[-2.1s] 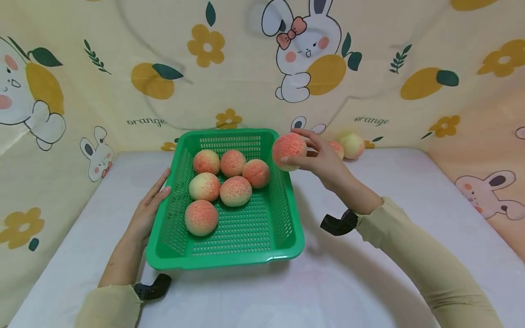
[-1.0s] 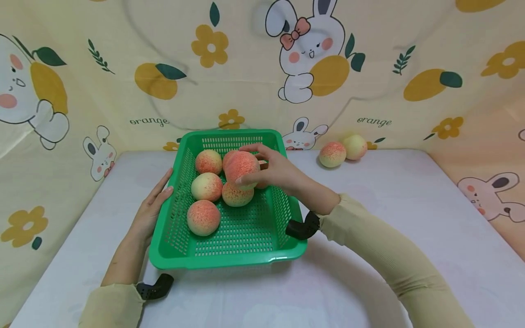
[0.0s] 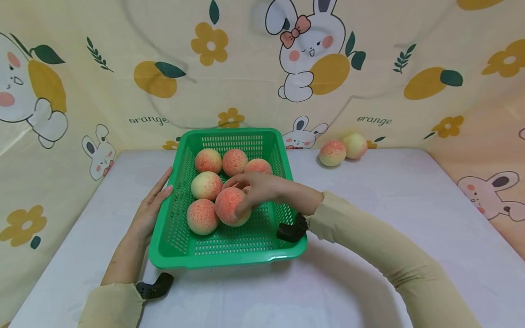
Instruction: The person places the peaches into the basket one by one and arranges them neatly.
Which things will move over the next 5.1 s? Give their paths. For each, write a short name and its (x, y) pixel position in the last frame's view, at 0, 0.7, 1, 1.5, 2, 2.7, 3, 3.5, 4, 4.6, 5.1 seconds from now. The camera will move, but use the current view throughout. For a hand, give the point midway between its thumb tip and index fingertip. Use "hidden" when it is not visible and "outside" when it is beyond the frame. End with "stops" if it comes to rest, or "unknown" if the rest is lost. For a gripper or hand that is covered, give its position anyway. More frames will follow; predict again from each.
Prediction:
pink and yellow peach: (232, 207) (234, 213) (237, 221) (233, 236) stops
right hand: (235, 204) (239, 208) (240, 209) (239, 197) (259, 178) (298, 149) (316, 141) (336, 143) stops

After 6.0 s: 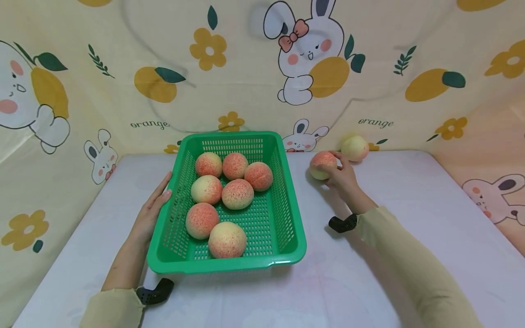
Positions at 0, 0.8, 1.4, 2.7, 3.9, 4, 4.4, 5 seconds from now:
red-blushed peach: (322, 166) (310, 163) (302, 160) (261, 174) (253, 201) (253, 203) (253, 215) (262, 219)
right hand: (328, 158) (316, 154) (306, 151) (263, 168) (254, 194) (253, 196) (252, 201) (269, 180)

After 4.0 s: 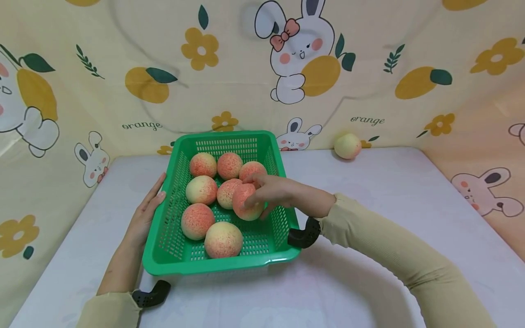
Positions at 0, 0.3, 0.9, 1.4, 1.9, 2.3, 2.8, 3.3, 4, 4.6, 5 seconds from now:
red-blushed peach: (248, 202) (248, 214) (257, 218) stops
pale yellow peach: (348, 146) (348, 146) (348, 146) (348, 146) (348, 146) (348, 146) (348, 146) (348, 146) (348, 145) (338, 150) (328, 155)
right hand: (248, 195) (247, 200) (263, 179) (296, 152) (317, 148) (335, 146) (344, 147) (355, 141) (355, 140) (344, 148) (335, 153)

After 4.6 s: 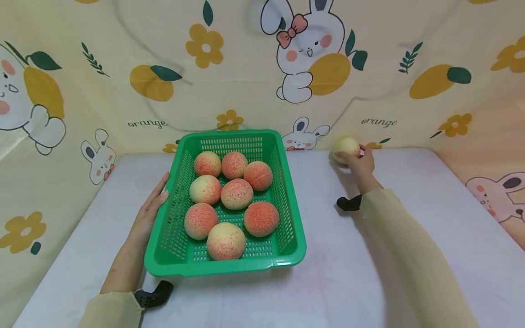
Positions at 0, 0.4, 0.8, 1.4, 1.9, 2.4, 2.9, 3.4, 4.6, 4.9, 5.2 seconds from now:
pale yellow peach: (346, 150) (335, 156) (326, 160) (313, 161) (302, 151) (281, 153) (257, 168) (239, 191) (237, 207) (241, 209) (242, 209)
right hand: (352, 149) (343, 153) (333, 157) (319, 157) (306, 150) (288, 151) (264, 165) (246, 187) (241, 205) (247, 205) (244, 197)

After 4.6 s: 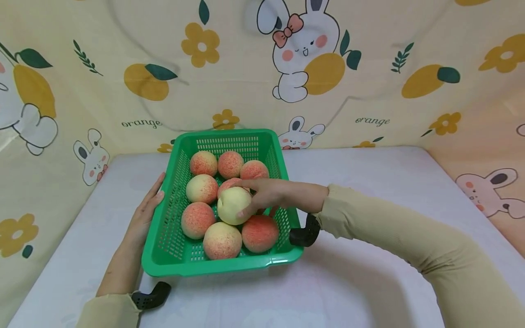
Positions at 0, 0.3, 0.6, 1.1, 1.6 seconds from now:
right hand: (238, 204) (245, 204) (241, 196) (249, 199) (260, 190)

